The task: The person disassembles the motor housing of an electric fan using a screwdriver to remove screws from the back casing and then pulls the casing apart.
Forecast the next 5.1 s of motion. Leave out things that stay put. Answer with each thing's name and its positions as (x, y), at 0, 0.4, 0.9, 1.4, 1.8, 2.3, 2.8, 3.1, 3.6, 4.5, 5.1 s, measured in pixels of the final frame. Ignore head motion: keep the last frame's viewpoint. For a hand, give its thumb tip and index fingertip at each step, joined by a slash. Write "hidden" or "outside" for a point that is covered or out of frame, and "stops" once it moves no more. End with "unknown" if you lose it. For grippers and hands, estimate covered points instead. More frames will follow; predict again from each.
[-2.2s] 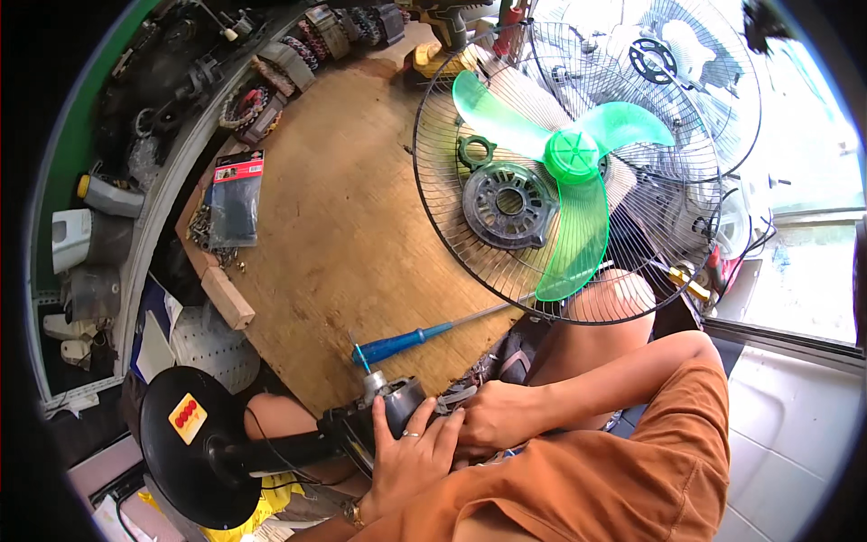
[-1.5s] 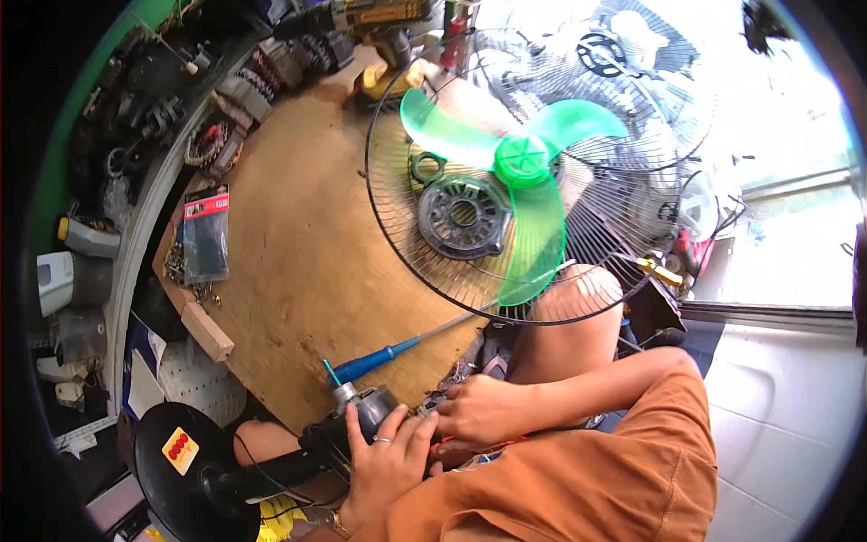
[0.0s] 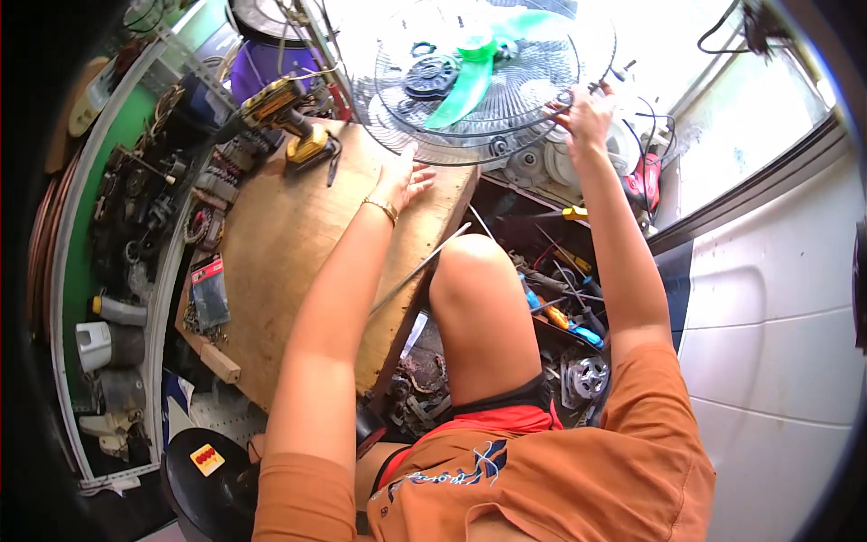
wire fan guard with green blade: (471, 70) (450, 90) (466, 112) stops
black fan stand with motor: (224, 481) (224, 481) (224, 481) (224, 481) (224, 481) (265, 460) (272, 456) (272, 462) (265, 476) stops
black motor casing: (366, 427) (366, 427) (366, 427) (366, 427) (366, 427) (356, 403) (337, 392) (321, 395) (312, 426) stops
yellow and black pliers: hidden hidden hidden hidden hidden hidden hidden (522, 252) (595, 227) (508, 348) (449, 399)
left hand: (416, 148)/(413, 157) (406, 158)/(405, 164) (412, 164)/(412, 173) (411, 182)/(409, 192) (347, 298)/(357, 256) (366, 451)/(344, 397) (365, 420)/(344, 393) (361, 414)/(337, 386) (410, 416)/(358, 372) (478, 397)/(460, 368) (393, 446)/(363, 405)
right hand: (573, 88)/(599, 84) (560, 83)/(582, 75) (578, 113)/(594, 98) (612, 279)/(606, 274) (580, 333)/(582, 322) (563, 317)/(561, 308) (511, 270)/(514, 265) (517, 252)/(528, 251) (655, 179)/(654, 188) (446, 389)/(465, 348) (471, 445)/(451, 401)

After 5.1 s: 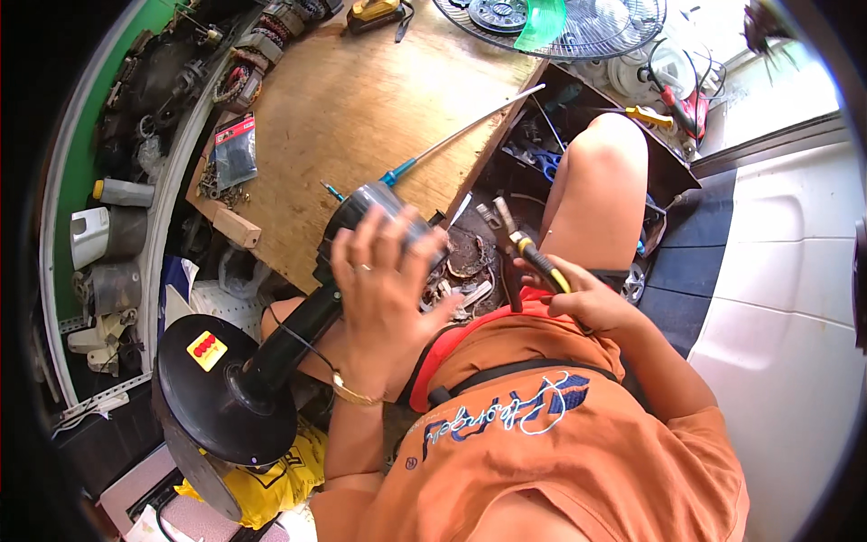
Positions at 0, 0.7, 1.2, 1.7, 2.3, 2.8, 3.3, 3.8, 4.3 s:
black fan stand with motor: (282, 350) (283, 348) (276, 353) (278, 353) (207, 379) (207, 379) (207, 379) (258, 364) (249, 382)
black motor casing: (377, 230) (390, 232) (374, 230) (368, 222) (361, 206) (361, 206) (361, 206) (352, 211) (337, 207)
long blue-handled screwdriver: (446, 140) (446, 140) (446, 140) (446, 140) (446, 140) (446, 140) (446, 140) (446, 140) (342, 34)
yellow and black pliers: (523, 252) (460, 248) (453, 251) (461, 222) (479, 157) (623, 169) (625, 169) hidden hidden
small black knob: (436, 220) (425, 209) (418, 202) (431, 163) (421, 93) (445, 40) outside hidden hidden
left hand: (459, 299)/(438, 233) (431, 270)/(394, 208) (391, 295)/(325, 216) (400, 283)/(317, 215) (429, 126)/(410, 93) (436, 44)/(432, 42) (469, 14)/outside (386, 279)/(315, 210) (372, 255)/(297, 205)
right hand: (546, 306)/(523, 257) (482, 303)/(463, 253) (456, 293)/(447, 244) (451, 255)/(452, 208) (490, 209)/(454, 154) (637, 220)/(603, 170) (620, 188)/(634, 158) (436, 136)/(412, 119) (355, 51)/(357, 24)

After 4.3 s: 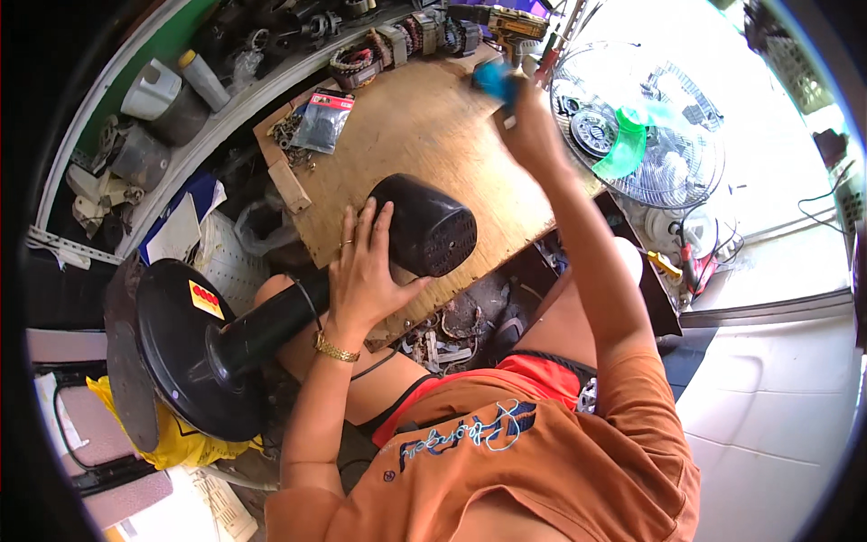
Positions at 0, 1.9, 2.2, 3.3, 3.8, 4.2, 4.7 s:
black fan stand with motor: (271, 325) (288, 314) (288, 313) (288, 311) (296, 305) stops
black motor casing: (421, 225) (426, 207) (425, 207) (422, 204) (417, 210) stops
long blue-handled screwdriver: (504, 92) (649, 273) (649, 278) (624, 298) (587, 321) (569, 326) (550, 304)
left hand: (423, 279)/(393, 203) (452, 249)/(462, 189) unknown
right hand: (504, 112)/(517, 92) (794, 377)/(774, 304) (787, 391)/(773, 318) (788, 373)/(766, 372) (711, 419)/(698, 402) (655, 383)/(624, 350) (605, 365)/(610, 356)

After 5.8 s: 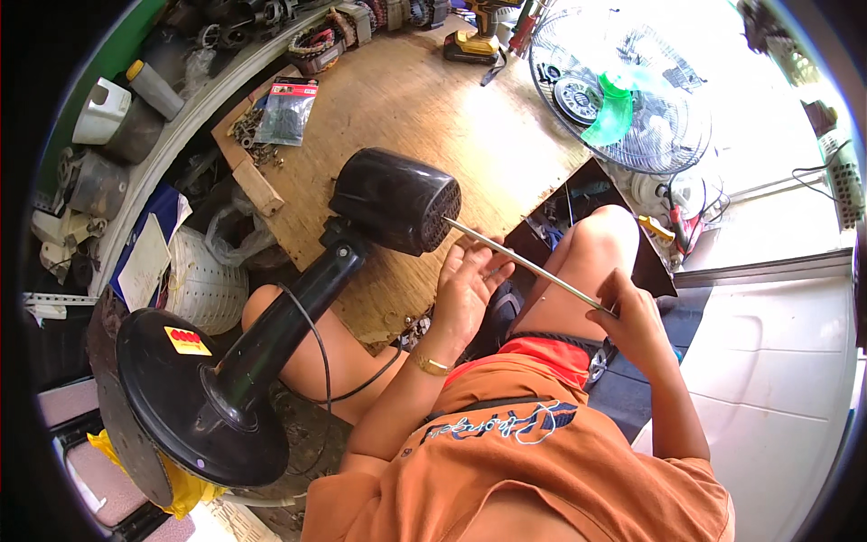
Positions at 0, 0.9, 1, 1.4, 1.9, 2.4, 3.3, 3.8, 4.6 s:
long blue-handled screwdriver: (549, 276) (461, 140) (461, 149) stops
left hand: (481, 252)/(481, 234) (553, 306)/(553, 299) (539, 299)/(539, 292) (531, 334)/(530, 331) (541, 345)/(540, 338) (508, 342)/(510, 332) (390, 407)/(384, 406) (331, 413)/(323, 413) (363, 406)/(362, 411)
right hand: (596, 310)/(601, 306) (489, 159)/(475, 148) (500, 177)/(487, 162) (571, 350)/(572, 350) (582, 341)/(583, 335) (514, 340)/(508, 327) (393, 276)/(416, 194) (401, 256)/(425, 181) (399, 268)/(444, 188)

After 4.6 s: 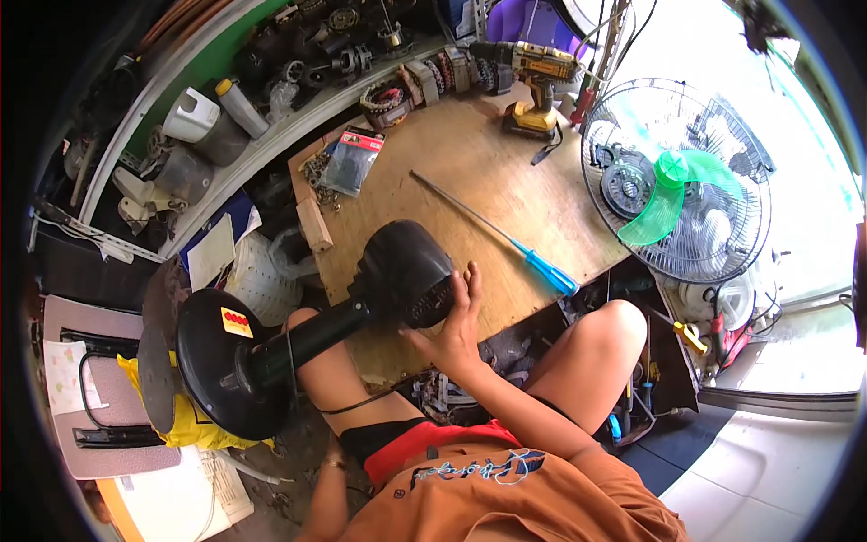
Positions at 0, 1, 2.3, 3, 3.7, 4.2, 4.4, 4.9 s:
black fan stand with motor: (309, 339) (293, 366) (334, 359) (336, 359) (334, 357) (332, 357) (330, 359) (326, 366)
black motor casing: (409, 272) (431, 284) (423, 251) (428, 255) (426, 255) (424, 256) (424, 258) (432, 266)
long blue-handled screwdriver: (499, 232) (499, 232) (567, 350) (545, 365) (563, 351) (553, 350) (554, 329) (536, 227)
left hand: (361, 428)/(361, 432) (389, 335)/(364, 274) (458, 276)/(437, 240) (458, 287)/(448, 253) (456, 288)/(442, 250) (456, 288)/(439, 248) (450, 295)/(430, 246) (439, 316)/(404, 245)
right hand: (403, 331)/(449, 274) (427, 330)/(480, 282) (592, 371)/(589, 357) (565, 392)/(554, 389) (577, 364)/(583, 362) (566, 364)/(579, 354) (571, 354)/(577, 346) (532, 237)/(544, 220)

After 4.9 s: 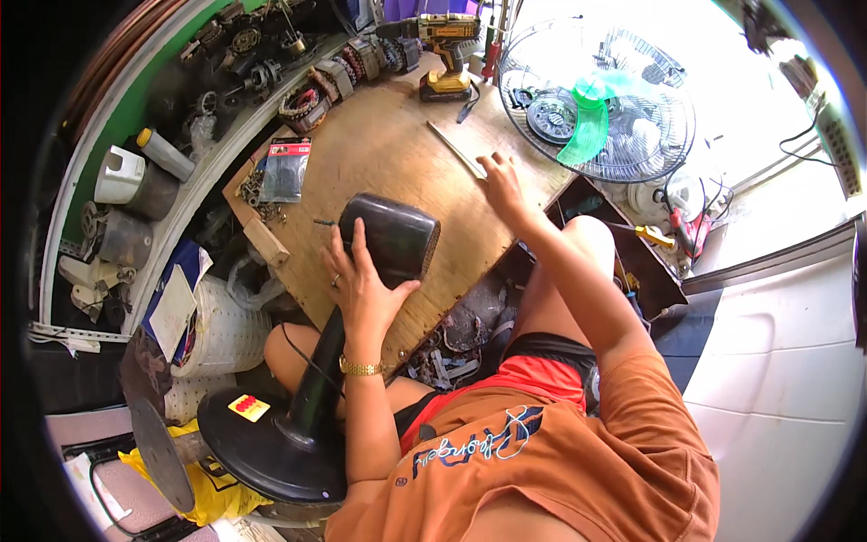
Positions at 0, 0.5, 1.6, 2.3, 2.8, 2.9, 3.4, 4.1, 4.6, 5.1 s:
black fan stand with motor: (321, 373) (311, 385) (344, 330) (344, 330) (344, 330) (344, 330) (344, 330) (344, 330) (310, 381) (319, 375)
black motor casing: (392, 236) (382, 235) (466, 224) (399, 159) (371, 107) (408, 94) (547, 76) stops
long blue-handled screwdriver: (477, 172) (500, 192) (500, 192) (500, 192) (500, 192) (500, 192) (500, 192) (500, 192) (507, 187) (503, 197)
left hand: (413, 283)/(359, 222) (377, 289)/(329, 230) (427, 237)/(426, 205) (353, 164)/(355, 139) (340, 109)/(342, 100) (378, 93)/(383, 83) (524, 68)/(509, 57) (308, 121)/(298, 103) (390, 247)/(363, 196) (363, 286)/(336, 267)
right hand: (475, 185)/(481, 168) (392, 256)/(437, 209) (525, 215)/(498, 210) (528, 153)/(519, 149) (542, 168)/(534, 166) (545, 164)/(537, 161) (519, 176)/(510, 174) (334, 175)/(329, 149) (538, 261)/(541, 225) (524, 263)/(532, 236)

